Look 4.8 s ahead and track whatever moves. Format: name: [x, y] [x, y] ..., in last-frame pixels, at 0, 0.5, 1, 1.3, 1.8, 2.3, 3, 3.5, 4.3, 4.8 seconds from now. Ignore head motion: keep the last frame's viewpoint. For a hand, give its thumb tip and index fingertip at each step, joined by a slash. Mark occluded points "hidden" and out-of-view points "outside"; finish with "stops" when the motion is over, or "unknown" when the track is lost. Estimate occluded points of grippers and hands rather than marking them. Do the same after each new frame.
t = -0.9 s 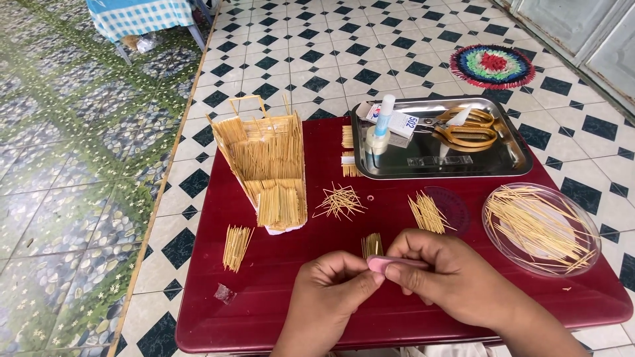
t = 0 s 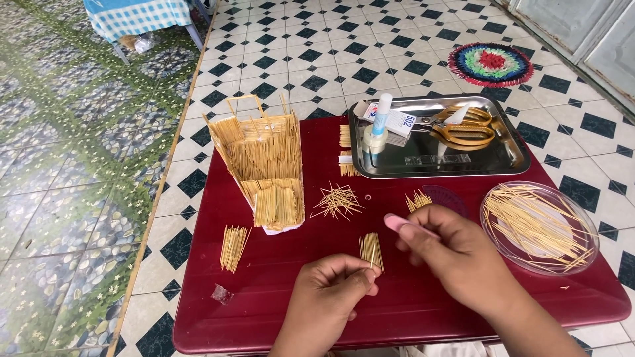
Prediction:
pink nail file: [405, 226] [381, 263] [394, 252] [393, 256] [400, 232] [408, 265] [404, 271] stops
single toothpick: [373, 258] [365, 263] [374, 266] [372, 268] [371, 270] [368, 264] [373, 269] [375, 271] [359, 255] [366, 263]
left hand: [373, 272]/[381, 273] [372, 263]/[376, 272] [380, 277]/[385, 272] [377, 272]/[386, 270] [374, 273]/[385, 271] [371, 267]/[381, 267] [376, 268]/[379, 278] [380, 272]/[381, 279] [362, 256]/[365, 264] [369, 264]/[370, 276]
right hand: [402, 230]/[401, 245] [383, 268]/[383, 280] [388, 258]/[396, 271] [385, 259]/[395, 274] [395, 238]/[397, 247] [372, 302]/[367, 236] [376, 301]/[363, 247] [373, 304]/[364, 251] [370, 284]/[377, 262] [372, 297]/[361, 240]

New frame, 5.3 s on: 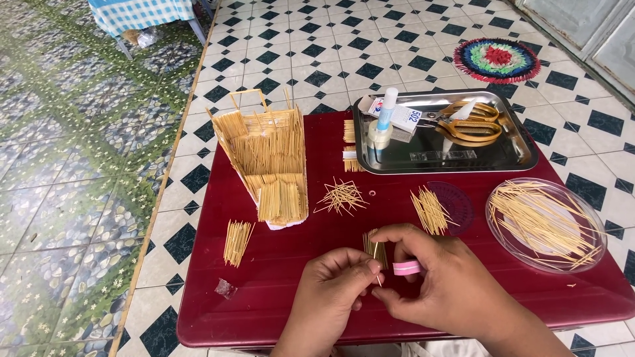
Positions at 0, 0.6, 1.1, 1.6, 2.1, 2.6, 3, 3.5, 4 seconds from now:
pink nail file: [408, 267] [420, 269] [399, 223] [488, 188] [549, 199] [551, 200] [547, 200] [553, 204] [559, 200]
single toothpick: [377, 264] [372, 257] [377, 218] hidden hidden hidden hidden hidden hidden
left hand: [378, 263]/[380, 274] [370, 257]/[374, 265] [334, 239]/[345, 233] [331, 243]/[343, 234] [348, 249]/[315, 208] [341, 241]/[311, 202] [341, 241]/[315, 204] [346, 253]/[340, 222] [338, 248]/[344, 228]
right hand: [381, 296]/[370, 240] [382, 277]/[379, 252] [379, 224]/[381, 223] [469, 195]/[479, 200] [532, 203]/[555, 229] [537, 199]/[557, 228] [532, 200]/[547, 221] [538, 220]/[553, 231] [541, 204]/[564, 227]

